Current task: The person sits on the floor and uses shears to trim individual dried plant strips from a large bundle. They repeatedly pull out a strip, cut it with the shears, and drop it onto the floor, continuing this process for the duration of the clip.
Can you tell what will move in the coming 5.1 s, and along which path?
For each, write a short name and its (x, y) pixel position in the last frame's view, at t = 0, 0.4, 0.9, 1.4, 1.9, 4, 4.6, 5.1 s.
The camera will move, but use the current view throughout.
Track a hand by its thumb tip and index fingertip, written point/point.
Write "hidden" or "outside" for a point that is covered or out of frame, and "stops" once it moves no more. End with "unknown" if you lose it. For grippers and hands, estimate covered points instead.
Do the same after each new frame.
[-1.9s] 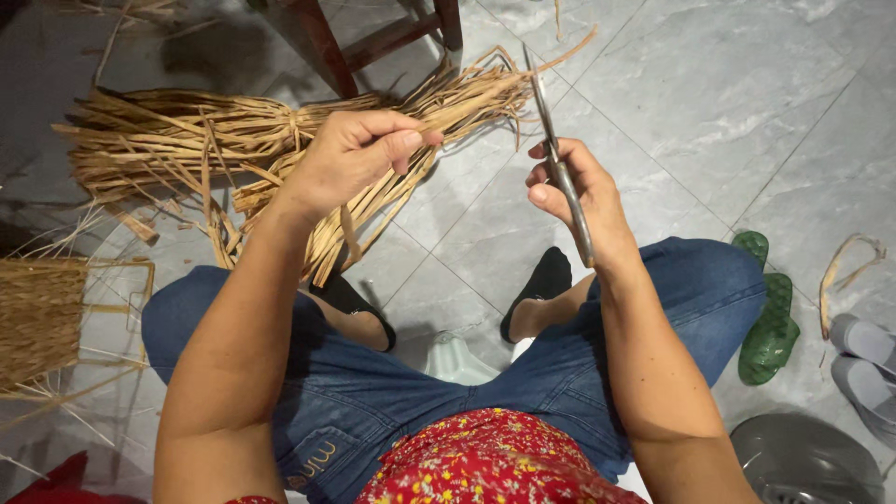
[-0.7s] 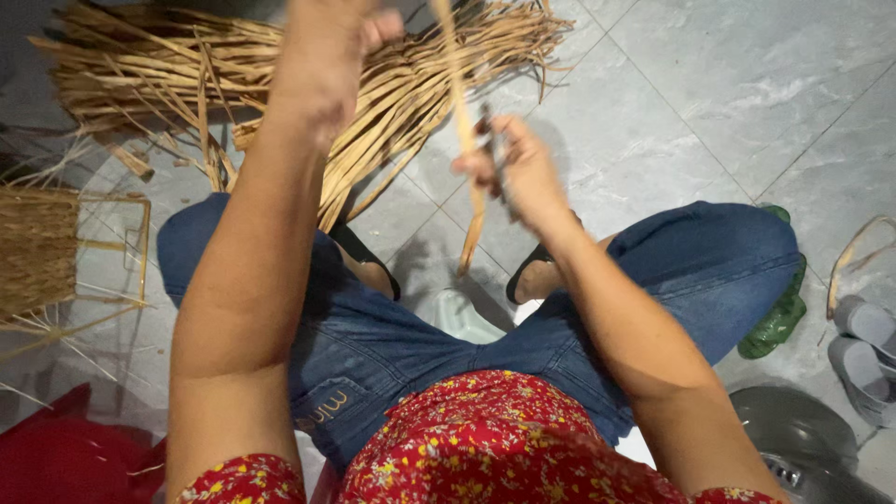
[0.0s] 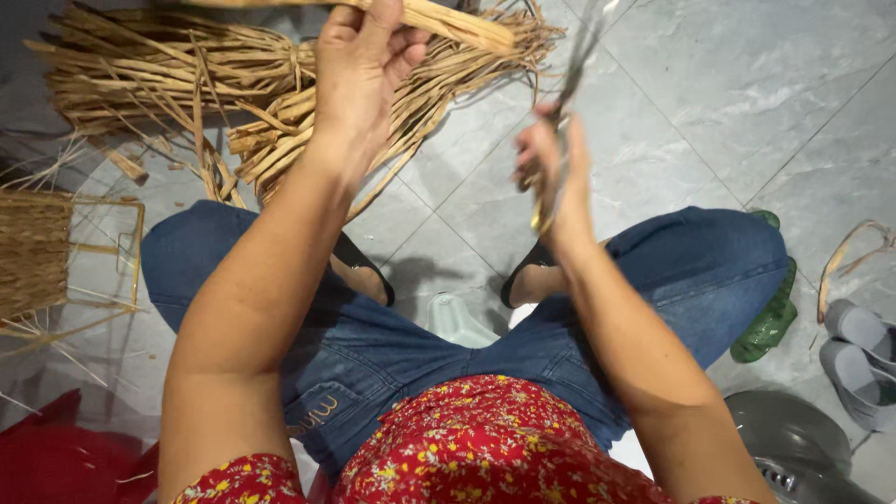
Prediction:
metal shears: (559, 119) (521, 124) (521, 126) (535, 123) (544, 115) (474, 146) (461, 187) (615, 79)
dried plant strip: (367, 4) (382, 15) (390, 25) hidden hidden hidden hidden hidden
dried plant strip: hidden hidden hidden hidden hidden (399, 78) (329, 32) (405, 70)
left hand: outside/(401, 6) (421, 15)/(430, 5) (431, 21)/(439, 20) (112, 114)/(51, 80) (190, 252)/(160, 236) outside outside (386, 86)/(406, 88)
right hand: (537, 126)/(540, 108) (498, 146)/(499, 124) (507, 135)/(498, 137) (527, 127)/(506, 130) (535, 116)/(514, 120) (447, 185)/(454, 155) (446, 208)/(456, 179) (581, 109)/(592, 78)

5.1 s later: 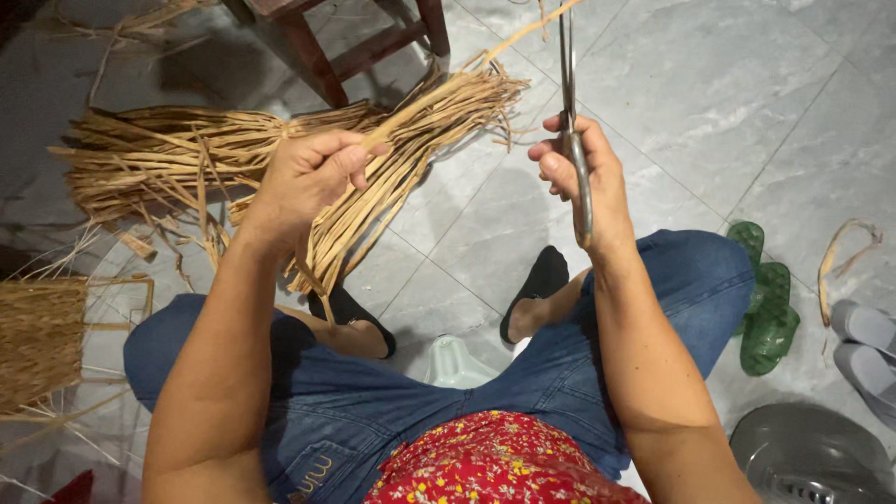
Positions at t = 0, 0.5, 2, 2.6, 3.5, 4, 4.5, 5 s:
metal shears: (570, 123) (589, 125) (518, 140) (515, 149) (525, 140) (526, 137) (483, 173) (488, 185)
dried plant strip: hidden hidden hidden hidden hidden (394, 187) (420, 149) (270, 103)
right hand: (542, 153)/(551, 123) (560, 149)/(566, 139) (488, 152)/(497, 133) (486, 159)/(493, 141) (495, 155)/(502, 139) (496, 148)/(503, 133) (462, 190)/(464, 172) (467, 211)/(472, 183)

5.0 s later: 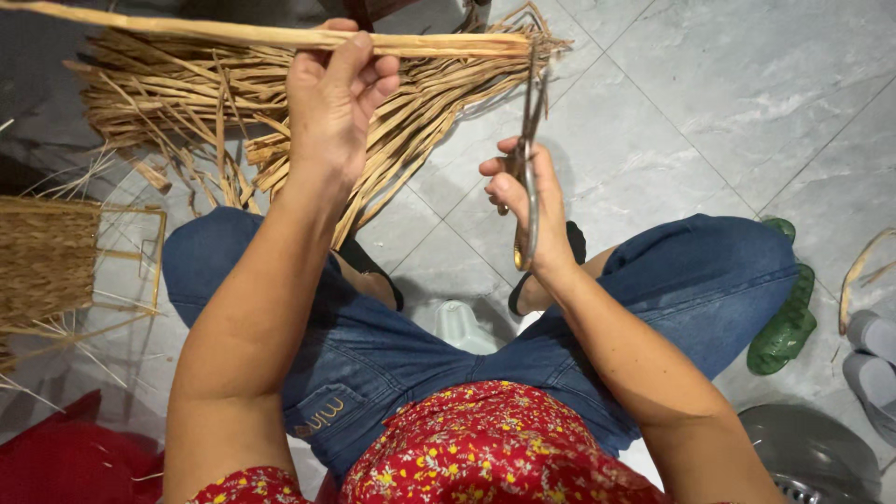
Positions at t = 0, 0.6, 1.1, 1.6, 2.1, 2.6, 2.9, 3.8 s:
metal shears: (524, 151) (539, 139) (579, 120) (470, 213) (510, 163) (571, 112) (590, 97) (583, 106)
dried plant strip: (301, 38) (307, 71) (322, 67) (373, 79) (358, 90) (429, 107) (429, 110) (482, 163)
left hand: (361, 38)/(352, 25) (395, 69)/(388, 59) (410, 85)/(403, 75) (374, 45)/(390, 47) (365, 47)/(399, 47) (420, 125)/(438, 130) (424, 123)/(441, 130) (474, 179)/(479, 156)
right hand: (499, 177)/(506, 147) (512, 152)/(515, 139) (534, 132)/(553, 114) (455, 219)/(453, 201) (479, 173)/(496, 153) (545, 127)/(551, 111) (565, 114)/(565, 120) (538, 114)/(561, 83)

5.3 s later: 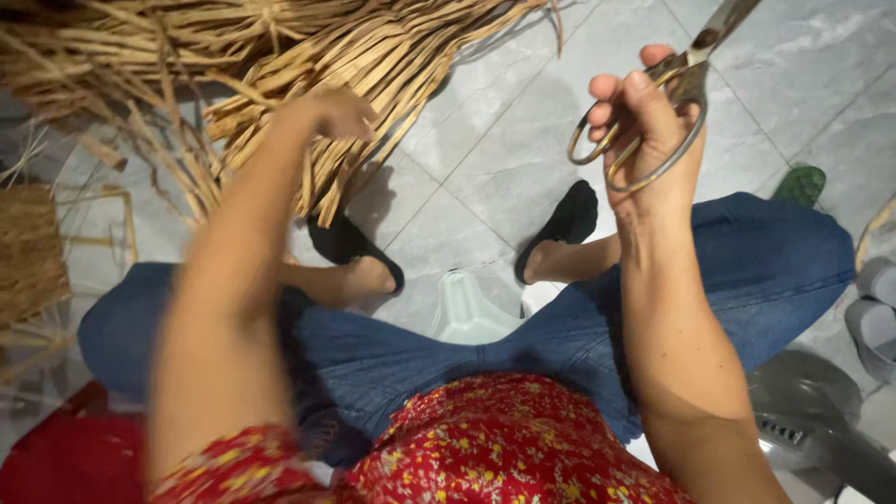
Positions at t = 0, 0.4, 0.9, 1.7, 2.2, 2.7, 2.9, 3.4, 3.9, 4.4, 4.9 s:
metal shears: (683, 73) (677, 75) (654, 64) (466, 194) (561, 101) (590, 84) (597, 77) (643, 67) (749, 51) (694, 31) (705, 48)
dried plant strip: hidden hidden (443, 84) (367, 43) (366, 2) (422, 57) (420, 54) (511, 118) hidden hidden hidden
left hand: (374, 141)/(375, 119) (382, 150)/(377, 143) (453, 76)/(444, 40) outside outside (417, 60)/(428, 49) (417, 55)/(429, 43) (509, 123)/(516, 114) (264, 41)/(271, 46) (181, 171)/(172, 174) (387, 181)/(385, 170)
right hand: (639, 77)/(651, 52) (632, 84)/(642, 62) (605, 78)/(618, 54) (452, 206)/(452, 185) (519, 131)/(543, 91) (549, 114)/(572, 91) (559, 106)/(575, 96) (596, 76)/(626, 45) (736, 27)/(739, 19) (673, 10)/(668, 8) (680, 37)/(686, 19)

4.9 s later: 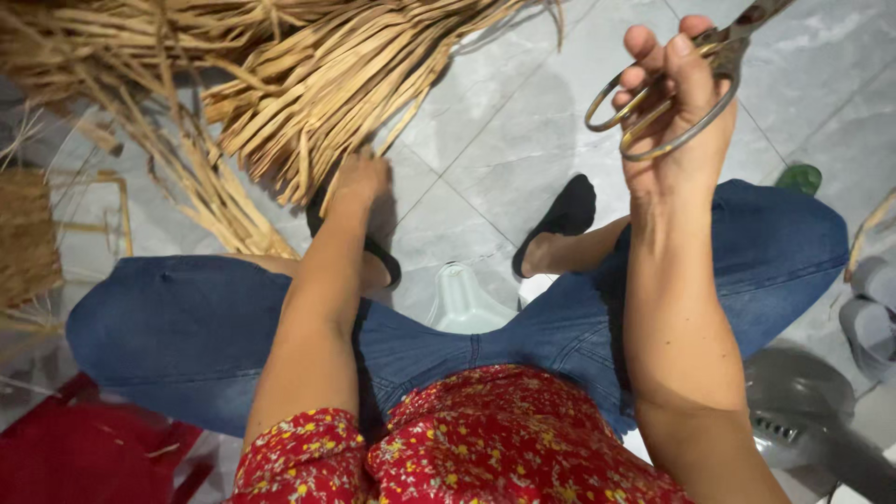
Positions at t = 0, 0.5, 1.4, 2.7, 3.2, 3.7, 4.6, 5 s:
metal shears: (711, 53) (710, 55) (602, 107) (675, 63) (667, 61) (680, 50) (713, 63) (693, 58)
dried plant strip: hidden (467, 112) (375, 17) (404, 62) (401, 64) (415, 85) hidden hidden
left hand: (385, 176)/(383, 164) (465, 136)/(461, 138) (404, 44)/(395, 27) (381, 103)/(410, 89) (380, 102)/(409, 91) (396, 126)/(421, 121) (72, 91)/(87, 91) (141, 190)/(144, 190)
right hand: (686, 42)/(692, 22) (687, 45)/(690, 20) (560, 129)/(577, 92) (620, 98)/(644, 49) (627, 84)/(636, 57) (642, 72)/(639, 70) (680, 52)/(694, 29) (659, 51)/(673, 30)

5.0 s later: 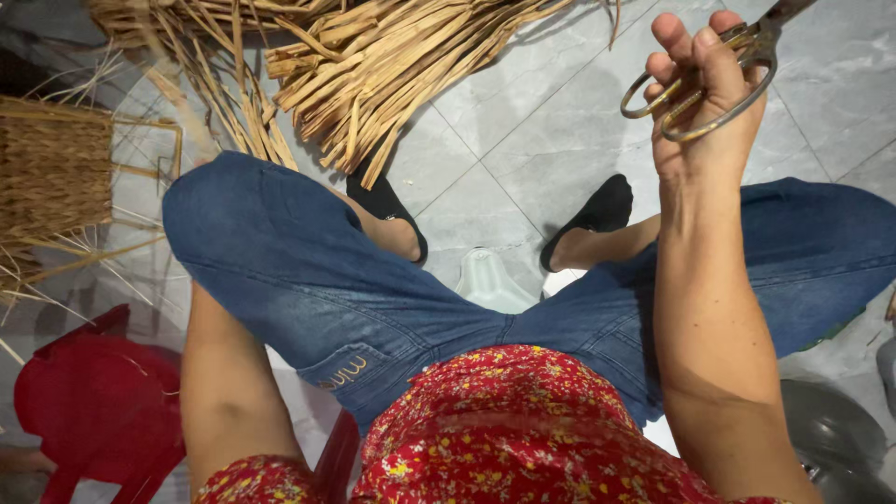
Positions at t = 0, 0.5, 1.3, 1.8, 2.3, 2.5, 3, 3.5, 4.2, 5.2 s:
metal shears: (742, 45) (717, 52) (717, 58) (689, 48) (621, 74) (614, 74) (618, 82) (606, 86) (630, 74) (507, 151)
dried plant strip: hidden hidden (453, 133) (500, 98) (499, 60) (497, 15) (522, 36) (515, 41) (500, 9) (448, 35)
left hand: (181, 143)/(182, 144) (287, 71)/(283, 48) (449, 165)/(445, 159) (502, 74)/(530, 63) (488, 40)/(523, 27) (503, 37)/(520, 14) (517, 50)/(513, 71) (506, 60)/(505, 76) (513, 58)/(515, 44) outside
right hand: (709, 34)/(724, 18) (686, 45)/(693, 26) (682, 53)/(687, 35) (641, 65)/(652, 38) (570, 102)/(588, 71) (561, 109)/(597, 56) (574, 132)/(610, 58) (565, 133)/(593, 85) (601, 83)/(591, 89) (485, 168)/(499, 128)

